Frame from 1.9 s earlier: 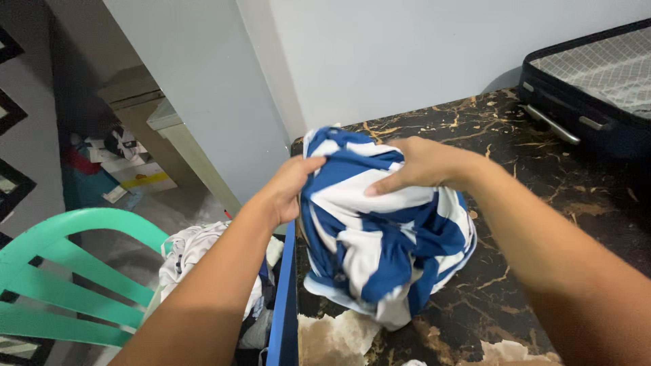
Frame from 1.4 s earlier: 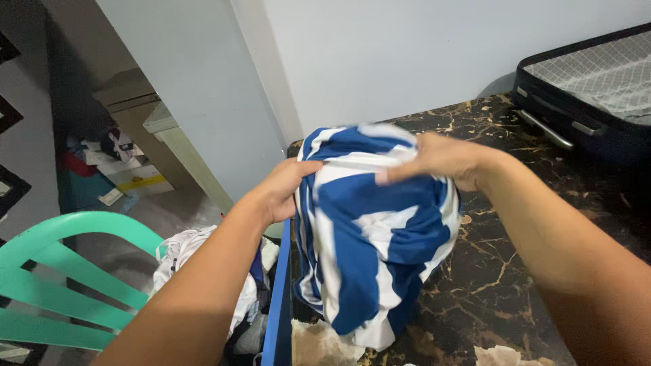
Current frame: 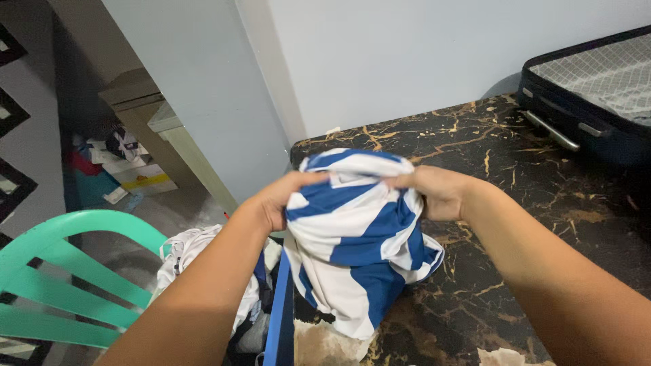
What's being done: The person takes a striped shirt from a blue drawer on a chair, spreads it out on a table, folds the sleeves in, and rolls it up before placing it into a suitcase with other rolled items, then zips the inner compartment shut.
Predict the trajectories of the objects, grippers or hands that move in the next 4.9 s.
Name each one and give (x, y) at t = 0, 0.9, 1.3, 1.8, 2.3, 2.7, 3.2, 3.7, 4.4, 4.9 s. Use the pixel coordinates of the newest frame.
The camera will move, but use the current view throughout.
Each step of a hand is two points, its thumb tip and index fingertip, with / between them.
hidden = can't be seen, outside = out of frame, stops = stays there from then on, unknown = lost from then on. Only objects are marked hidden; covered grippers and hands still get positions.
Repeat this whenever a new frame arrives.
blue and white striped shirt: (356, 234) (360, 230) (371, 234) (375, 237) (370, 229) (356, 234) (349, 256) (325, 260) (309, 269) (302, 267)
left hand: (327, 176)/(345, 184) (336, 209)/(341, 201) (348, 184)/(349, 198) (309, 194)/(297, 187) (270, 167)/(276, 169) (192, 195)/(191, 199) (327, 209)/(322, 202) (260, 213)/(258, 209) (257, 177)/(264, 174) (234, 186)/(236, 185)
right hand: (382, 180)/(376, 184) (402, 150)/(380, 159) (373, 196)/(361, 186) (397, 186)/(377, 184) (398, 163)/(385, 172) (407, 157)/(405, 168) (363, 215)/(342, 188) (370, 280)/(377, 256) (289, 231)/(305, 191) (311, 173)/(316, 167)

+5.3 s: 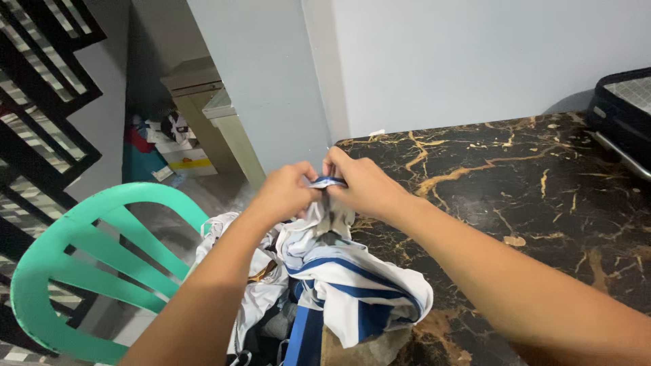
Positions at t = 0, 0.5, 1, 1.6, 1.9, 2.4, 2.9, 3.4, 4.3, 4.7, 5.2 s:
blue and white striped shirt: (348, 274) (310, 255) (263, 254) (400, 195) (405, 226) (417, 255) (411, 255) (393, 212) (489, 140) (466, 227) (474, 241)
left hand: (323, 196)/(318, 182) (223, 137)/(236, 134) (127, 154)/(138, 144) (195, 183)/(194, 169) (254, 223)/(258, 215) (265, 270)/(261, 268) (222, 281)/(218, 290) (207, 205)/(239, 187) (261, 155)/(280, 144) (317, 315)/(317, 299) (313, 355)/(304, 346)
right hand: (331, 187)/(333, 171) (305, 181)/(301, 183) (369, 236)/(363, 233) outside (606, 202)/(578, 209) (599, 231)/(574, 212) outside (642, 147)/(575, 144) outside outside outside

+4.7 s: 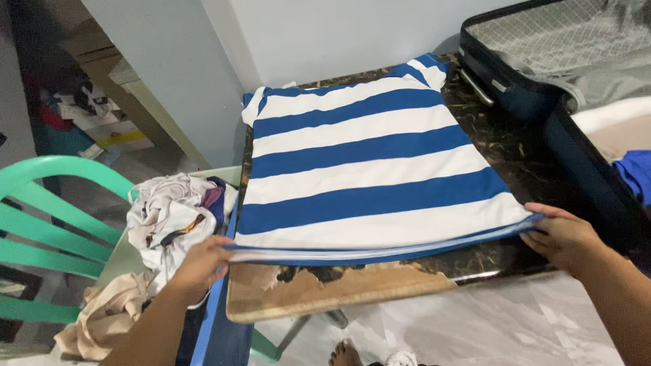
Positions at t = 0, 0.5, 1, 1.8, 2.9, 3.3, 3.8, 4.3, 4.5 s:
blue and white striped shirt: (361, 163) (362, 173) (373, 219) (359, 222) (358, 216) (355, 224) stops
left hand: (229, 252)/(230, 239) (222, 280)/(216, 275) (212, 345)/(206, 347) (231, 278)/(214, 290) (217, 197)/(225, 208) (221, 188)/(233, 190) (185, 195)/(198, 192) (203, 188)/(206, 187) (195, 190)/(199, 185)
right hand: (537, 222)/(525, 207) (562, 232)/(545, 230) (595, 304)/(586, 300) (496, 241)/(518, 247) (424, 163)/(431, 164) (350, 154)/(352, 149) (338, 172)/(333, 167) (308, 183)/(324, 184) (311, 171)/(318, 173)

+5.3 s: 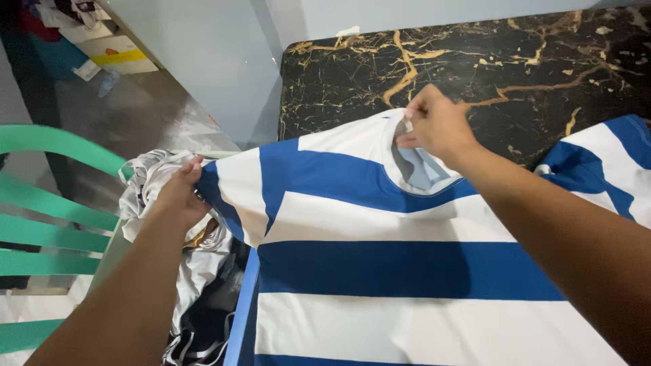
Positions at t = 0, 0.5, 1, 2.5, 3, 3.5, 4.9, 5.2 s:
blue and white striped shirt: (432, 264) (429, 260) (440, 253) (461, 249) (466, 247) (460, 247) (444, 253) (450, 260)
left hand: (199, 165)/(201, 154) (203, 172)/(205, 159) (276, 154)/(275, 150) (486, 124)/(475, 100) (477, 136)/(496, 115) (336, 142)/(343, 129) (231, 208)/(238, 211) (250, 175)/(249, 159)
right hand: (413, 113)/(410, 114) (381, 124)/(388, 113) (561, 124)/(567, 123) outside outside outside (554, 214)/(560, 192) (529, 226)/(543, 202)

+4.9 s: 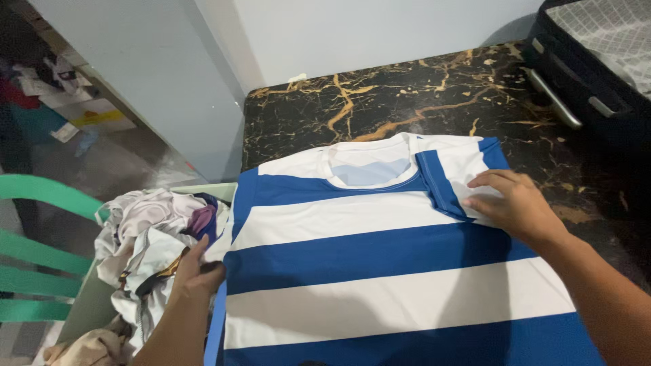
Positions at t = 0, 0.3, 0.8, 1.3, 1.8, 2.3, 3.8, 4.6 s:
blue and white striped shirt: (392, 254) (389, 255) (394, 254) (392, 251) (392, 248) (394, 253) (422, 323) (391, 208)
left hand: (204, 237)/(211, 239) (212, 198)/(213, 186) (298, 216)/(301, 214) (283, 183)/(279, 175) (280, 181)/(275, 167) (269, 169)/(258, 162) (271, 279)/(263, 250) (234, 147)/(224, 141)
right hand: (467, 208)/(471, 189) (452, 220)/(462, 200) (479, 187)/(472, 188) (462, 212)/(459, 199) (447, 192)/(439, 193) (464, 158)/(474, 140) (525, 256)/(528, 218) (500, 99)/(509, 80)

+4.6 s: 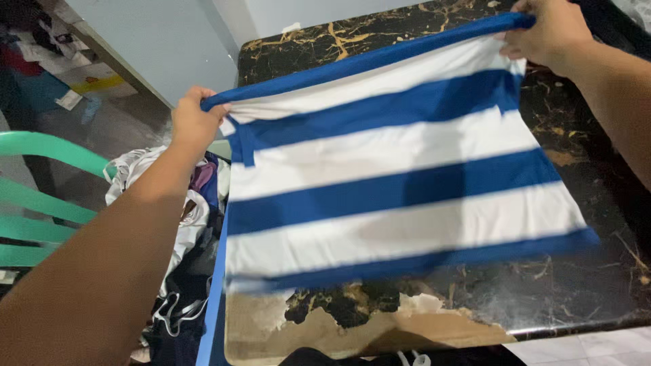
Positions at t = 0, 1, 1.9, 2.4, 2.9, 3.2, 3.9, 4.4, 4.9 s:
blue and white striped shirt: (387, 163) (396, 182) (399, 188) (375, 155) (341, 144) (342, 147) (342, 137) stops
left hand: (228, 106)/(218, 100) (251, 265)/(245, 248) (253, 168)/(251, 152) (274, 194)/(266, 180) (292, 229)/(279, 216) (278, 241)/(292, 221) (283, 226)/(290, 212) (288, 191)/(281, 193) (291, 190)/(279, 188)
right hand: (500, 44)/(511, 24) (525, 164)/(539, 152) (499, 131)/(506, 104) (449, 48)/(457, 27) (411, 154)/(400, 128) (413, 205)/(406, 162) (408, 203)/(405, 197) (405, 173)/(409, 172) (346, 230)/(325, 207)

